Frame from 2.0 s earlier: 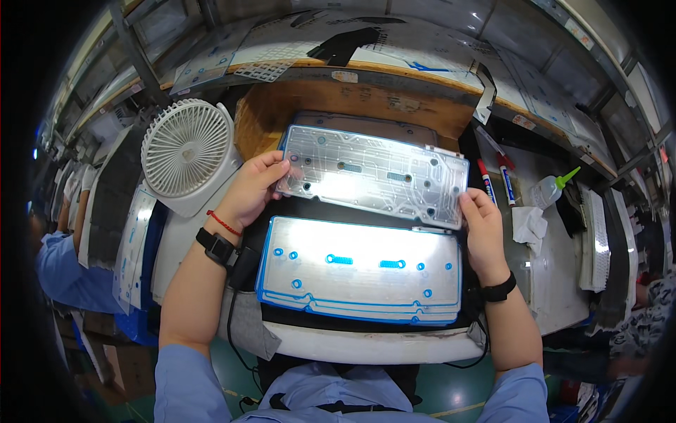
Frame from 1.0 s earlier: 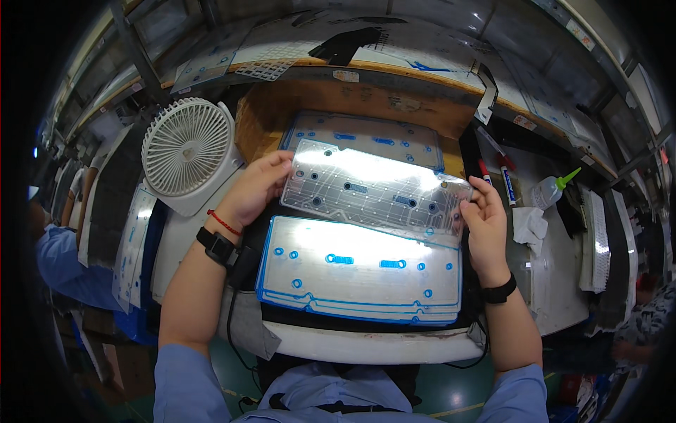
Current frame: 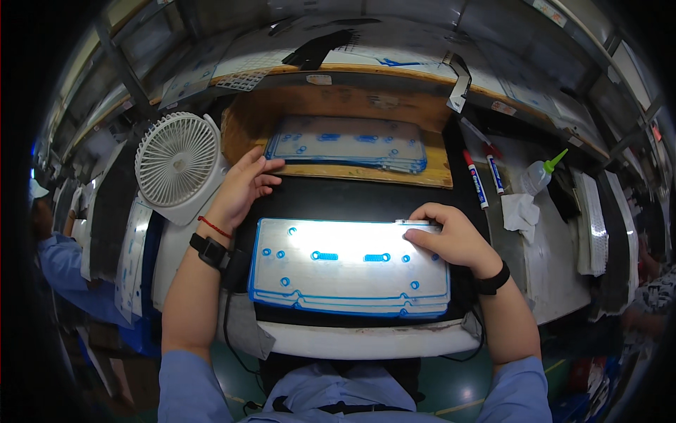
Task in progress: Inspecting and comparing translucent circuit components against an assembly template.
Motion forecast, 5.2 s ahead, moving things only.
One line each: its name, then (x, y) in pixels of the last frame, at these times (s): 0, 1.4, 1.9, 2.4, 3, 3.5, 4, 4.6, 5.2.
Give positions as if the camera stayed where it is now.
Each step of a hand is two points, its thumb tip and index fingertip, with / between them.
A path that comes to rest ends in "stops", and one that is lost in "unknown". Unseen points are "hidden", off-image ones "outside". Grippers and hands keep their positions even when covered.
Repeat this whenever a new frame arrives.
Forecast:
translucent circuit sheet: (350, 257) (353, 246) (352, 249) (350, 247) (358, 222) (361, 212) (359, 186) (362, 186) (355, 182)
right hand: (413, 234)/(413, 225) (416, 219)/(415, 207) (415, 221)/(414, 209) (415, 219)/(413, 206) (430, 207)/(429, 197) (435, 199)/(432, 194) (451, 185)/(444, 194) (456, 182)/(447, 195) (449, 188)/(439, 190)

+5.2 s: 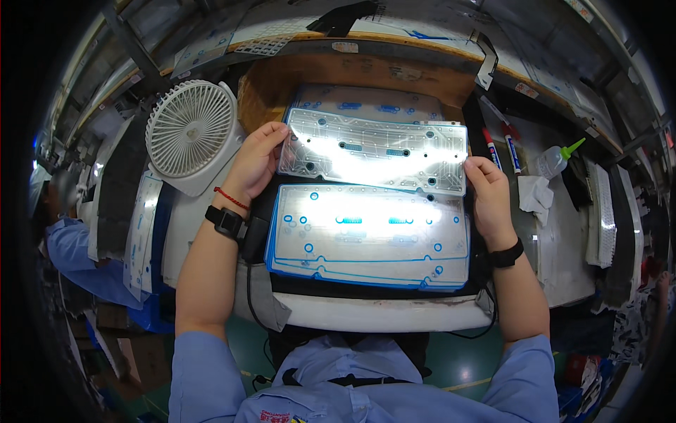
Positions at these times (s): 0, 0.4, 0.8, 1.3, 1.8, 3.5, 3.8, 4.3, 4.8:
translucent circuit sheet: (374, 152) (379, 158) (384, 150) (380, 141) (378, 135) (362, 112) stops
translucent circuit sheet: (372, 222) (372, 222) (372, 222) (372, 222) (372, 222) (376, 188) (375, 189) (380, 172) (378, 140)
left hand: (282, 126)/(289, 128) (277, 124)/(286, 127) (296, 142)/(302, 138) (292, 135)/(300, 131) (288, 131)/(296, 125) (299, 145)/(312, 144) (300, 144)/(313, 135) (301, 147)/(312, 141) (291, 134)/(300, 129)
right hand: (468, 163)/(458, 164) (483, 159)/(476, 154) (468, 165)/(471, 145) (463, 167)/(461, 153) (464, 164)/(458, 161) (453, 174)/(449, 168) (453, 174)/(450, 165) (464, 165)/(461, 158) (472, 160)/(463, 162)

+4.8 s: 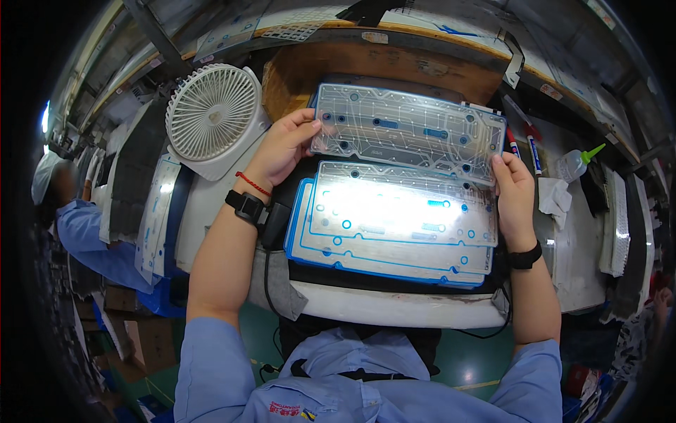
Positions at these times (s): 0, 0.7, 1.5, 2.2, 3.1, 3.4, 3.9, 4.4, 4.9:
translucent circuit sheet: (408, 131) (411, 136) (410, 155) (400, 90) stops
translucent circuit sheet: (404, 204) (404, 204) (404, 204) (404, 203) (406, 136) (407, 136) (413, 129) (407, 144) (411, 140)
left hand: (316, 122)/(326, 117) (312, 121)/(318, 113) (331, 135)/(339, 137) (309, 114)/(322, 110) (314, 119)/(323, 121) (314, 118)/(322, 122) (309, 117)/(316, 123) (314, 120)/(321, 113) (320, 125)/(328, 133)
right hand: (496, 158)/(487, 160) (510, 154)/(499, 148) (496, 162)/(500, 145) (474, 172)/(470, 169) (496, 158)/(486, 161) (497, 158)/(487, 160) (504, 157)/(492, 159) (495, 160)/(500, 138) (494, 165)/(499, 140)

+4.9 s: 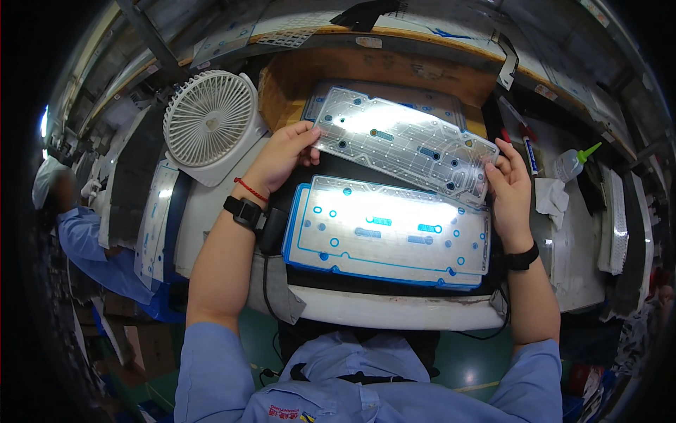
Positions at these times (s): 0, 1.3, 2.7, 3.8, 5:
translucent circuit sheet: (405, 144) (386, 102) (386, 102) (386, 102) hidden
translucent circuit sheet: (396, 224) (395, 219) (398, 139) (403, 172) (386, 108)
left hand: (316, 130)/(324, 138) (312, 125)/(326, 126) (309, 121)/(314, 125) (301, 120)/(312, 124) (301, 117)/(302, 110)
right hand: (490, 166)/(494, 142) (461, 190)/(463, 191) (491, 161)/(482, 164) (493, 162)/(487, 153) (458, 197)/(456, 176)

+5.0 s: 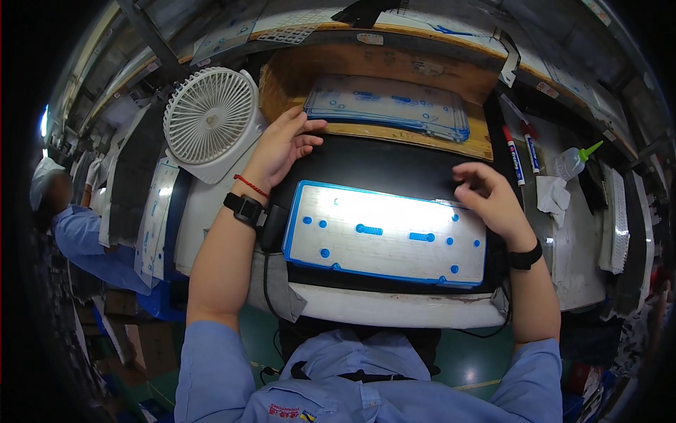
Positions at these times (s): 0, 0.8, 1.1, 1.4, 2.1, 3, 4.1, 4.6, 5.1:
translucent circuit sheet: (389, 232) (395, 201) (398, 195) (395, 200) (397, 198) (397, 197) (409, 131) (404, 151) (403, 139)
left hand: (302, 114)/(303, 108) (325, 135)/(340, 137) (326, 138)/(335, 145) (323, 132)/(329, 151) (331, 139)/(339, 149) (327, 136)/(339, 140) (309, 123)/(316, 117) (318, 127)/(330, 131) (314, 122)/(324, 130)
right hand: (459, 194)/(458, 174) (462, 188)/(464, 183) (465, 181)/(462, 175) (463, 182)/(459, 173) (462, 188)/(461, 173) (467, 181)/(465, 174) (502, 157)/(492, 154) (494, 161)/(495, 141) (496, 158)/(496, 140)

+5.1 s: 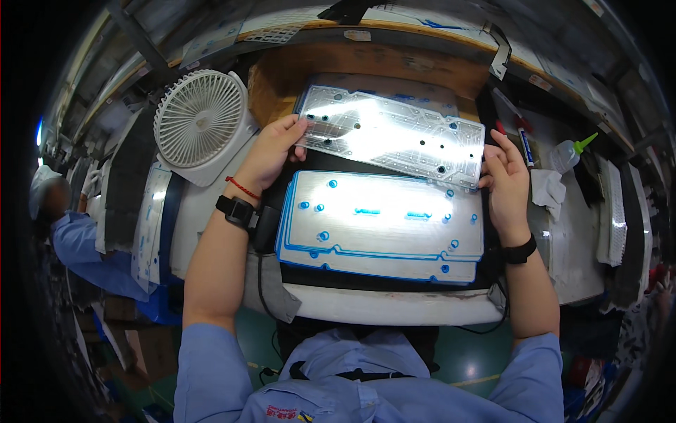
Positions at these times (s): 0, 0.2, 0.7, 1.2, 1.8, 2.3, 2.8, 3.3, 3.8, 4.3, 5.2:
translucent circuit sheet: (392, 135) (394, 134) (373, 98) (373, 98) (373, 98) (373, 98) (373, 98) hidden hidden hidden hidden
translucent circuit sheet: (386, 214) (386, 214) (387, 213) (394, 169) (393, 135) (390, 145) (399, 144) (379, 102) stops
translucent circuit sheet: hidden hidden hidden (382, 217) (382, 217) (382, 217) (382, 217) (382, 217) (383, 212) (393, 180) (389, 140)
left hand: (304, 121)/(315, 129) (303, 119)/(314, 126) (294, 115)/(303, 108) (311, 127)/(327, 132) (301, 120)/(309, 120) (300, 122)/(306, 113) (311, 128)/(319, 137) (291, 113)/(302, 108) (297, 117)/(298, 108) (309, 127)/(327, 131) (303, 120)/(309, 126)
right hand: (490, 152)/(490, 134) (488, 154)/(489, 134) (456, 183)/(451, 175) (470, 164)/(466, 160) (486, 152)/(477, 157) (491, 153)/(484, 146) (488, 158)/(490, 133) (475, 162)/(473, 141) (455, 182)/(452, 177) (470, 162)/(465, 160) (488, 153)/(478, 156)

